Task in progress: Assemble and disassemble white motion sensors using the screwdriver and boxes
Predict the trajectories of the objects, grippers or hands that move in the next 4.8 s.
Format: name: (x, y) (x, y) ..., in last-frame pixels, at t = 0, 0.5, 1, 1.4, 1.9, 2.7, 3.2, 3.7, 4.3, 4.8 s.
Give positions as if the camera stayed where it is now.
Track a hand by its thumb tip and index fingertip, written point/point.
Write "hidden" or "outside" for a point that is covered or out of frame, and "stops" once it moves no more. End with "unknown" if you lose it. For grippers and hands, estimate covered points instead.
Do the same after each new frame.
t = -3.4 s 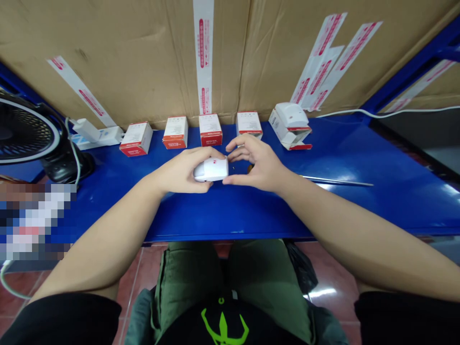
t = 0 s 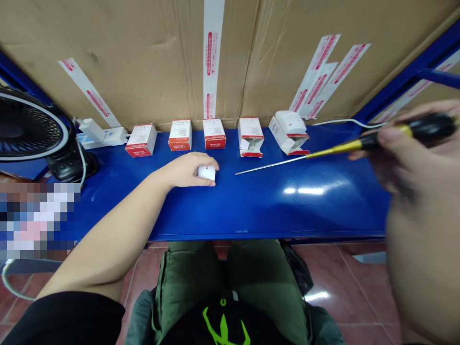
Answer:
long screwdriver with black and yellow handle: (320, 153) (287, 187) (283, 181) (283, 181) (283, 182) stops
right hand: (372, 135)/(387, 127) (303, 190)/(301, 187) (302, 186)/(298, 184) (299, 187)/(297, 184) (298, 187)/(297, 185) (298, 189)/(301, 188) (303, 185)/(294, 188) (292, 187)/(297, 190) (292, 193)/(297, 190) (291, 186)/(286, 193)

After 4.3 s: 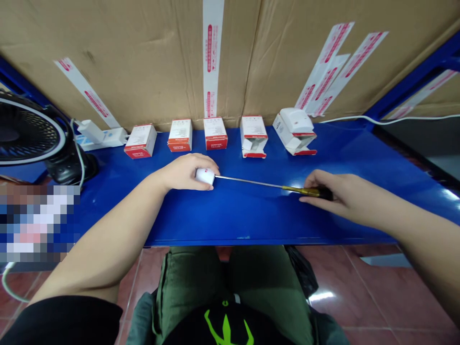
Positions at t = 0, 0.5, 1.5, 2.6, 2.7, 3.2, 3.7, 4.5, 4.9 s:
right hand: (296, 196)/(302, 192) (296, 189)/(290, 196) (282, 196)/(287, 195) (274, 192)/(295, 201) (275, 189)/(290, 198) (272, 185)/(269, 189) (273, 180)/(271, 186) (258, 141)/(254, 141) (255, 141)/(252, 140)

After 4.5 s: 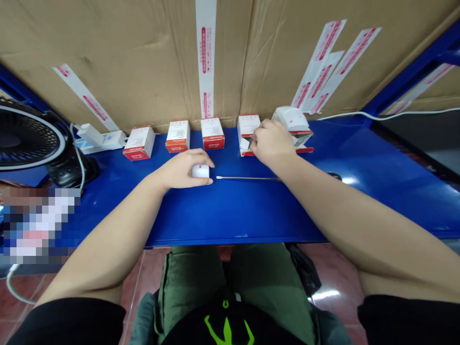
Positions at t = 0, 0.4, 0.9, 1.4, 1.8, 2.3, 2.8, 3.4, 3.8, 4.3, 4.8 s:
translucent plastic bag: hidden hidden hidden hidden (252, 136) (252, 118) (218, 162) (217, 152) (218, 161) (214, 146) (221, 155)
left hand: (212, 182)/(213, 171) (210, 181)/(212, 171) (210, 181)/(213, 172) (210, 181)/(213, 172) (209, 181)/(212, 172) (217, 177)/(217, 146) (220, 167)/(219, 144) (206, 158)/(202, 163) (201, 163)/(212, 158) (194, 155)/(202, 153) (203, 159)/(213, 158)
right hand: (255, 141)/(251, 140) (252, 140)/(249, 139) (252, 140)/(246, 138) (251, 138)/(244, 141) (261, 129)/(259, 128) (281, 103)/(272, 112) (224, 156)/(237, 159) (223, 169)/(216, 162) (225, 173)/(224, 175) (230, 164)/(227, 155) (221, 181)/(209, 156)

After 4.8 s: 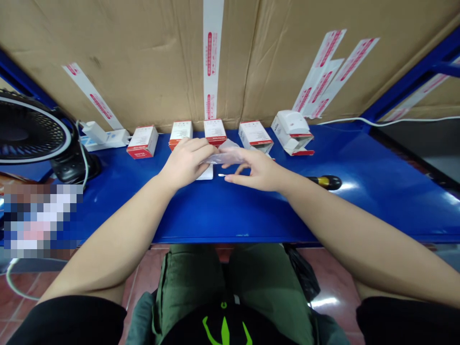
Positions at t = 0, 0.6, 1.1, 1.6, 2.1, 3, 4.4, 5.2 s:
white motion sensor: (204, 173) (204, 173) (204, 173) (204, 173) (194, 179) (249, 143) (209, 188) (227, 148)
translucent plastic bag: (224, 154) (215, 165) (217, 168) (208, 153) (183, 133) (213, 157) (206, 188) (237, 145)
left hand: (206, 158)/(216, 157) (211, 167)/(226, 145) (225, 178)/(243, 160) (202, 162)/(216, 128) (190, 147)/(180, 113) (214, 172)/(225, 139) (227, 147)/(233, 146) (223, 157)/(219, 147)
right hand: (224, 180)/(213, 155) (219, 186)/(202, 167) (216, 190)/(203, 174) (218, 177)/(207, 163) (199, 190)/(187, 173) (236, 164)/(253, 118) (216, 186)/(229, 177) (252, 136)/(261, 131)

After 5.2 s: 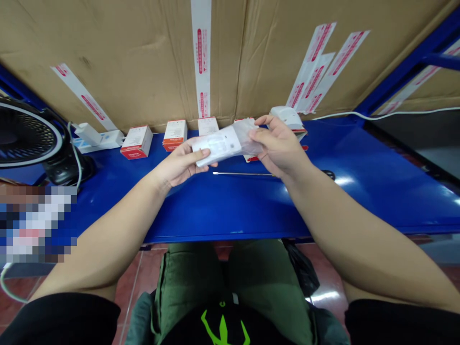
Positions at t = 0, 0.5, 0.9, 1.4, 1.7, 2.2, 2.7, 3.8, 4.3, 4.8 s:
white motion sensor: (217, 146) (198, 134) (195, 127) (186, 119) (198, 139) (211, 158) (244, 138) (230, 163) (225, 159) (223, 148)
translucent plastic bag: (229, 143) (207, 131) (203, 124) (198, 113) (211, 138) (218, 159) (245, 145) (233, 163) (230, 159) (230, 152)
red and white product box: (249, 137) (250, 136) (259, 129) (188, 188) (187, 192) (187, 192) (188, 191) (190, 168) (194, 162) (204, 157)
left hand: (214, 155)/(211, 145) (202, 144)/(198, 134) (194, 138)/(189, 134) (182, 133)/(180, 124) (204, 153)/(197, 134) (222, 176)/(209, 152) (195, 209)/(211, 174) (194, 176)/(217, 147) (205, 178)/(217, 139) (213, 173)/(217, 132)
right hand: (244, 133)/(253, 128) (253, 147)/(252, 137) (266, 132)/(269, 129) (213, 183)/(208, 185) (217, 176)/(212, 177) (215, 179)/(212, 150) (232, 150)/(235, 138) (237, 177)/(228, 156) (226, 173)/(216, 149) (221, 160)/(221, 153)

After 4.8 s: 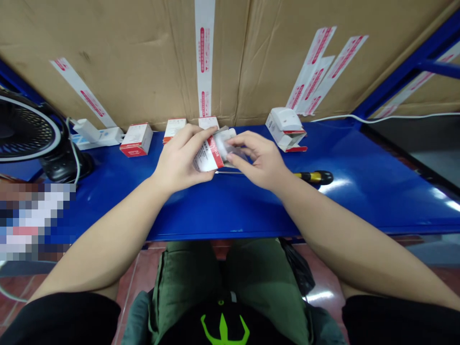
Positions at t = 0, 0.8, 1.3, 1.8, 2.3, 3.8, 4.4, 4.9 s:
red and white product box: (205, 155) (208, 162) (212, 158) (221, 167) (255, 132) (246, 130) stops
white motion sensor: (286, 119) (286, 119) (286, 119) (286, 119) (286, 119) (289, 116) (216, 157) (202, 172)
left hand: (214, 171)/(218, 130) (223, 172)/(218, 145) (224, 172)/(221, 132) (228, 186)/(233, 132) (193, 149)/(191, 125) (190, 152)/(191, 145) (207, 178)/(209, 138) (197, 184)/(204, 164)
right hand: (222, 159)/(222, 152) (228, 148)/(233, 128) (226, 160)/(211, 144) (220, 182)/(217, 149) (251, 138)/(259, 125) (280, 128)/(285, 118) (229, 169)/(229, 158) (247, 172)/(245, 172)

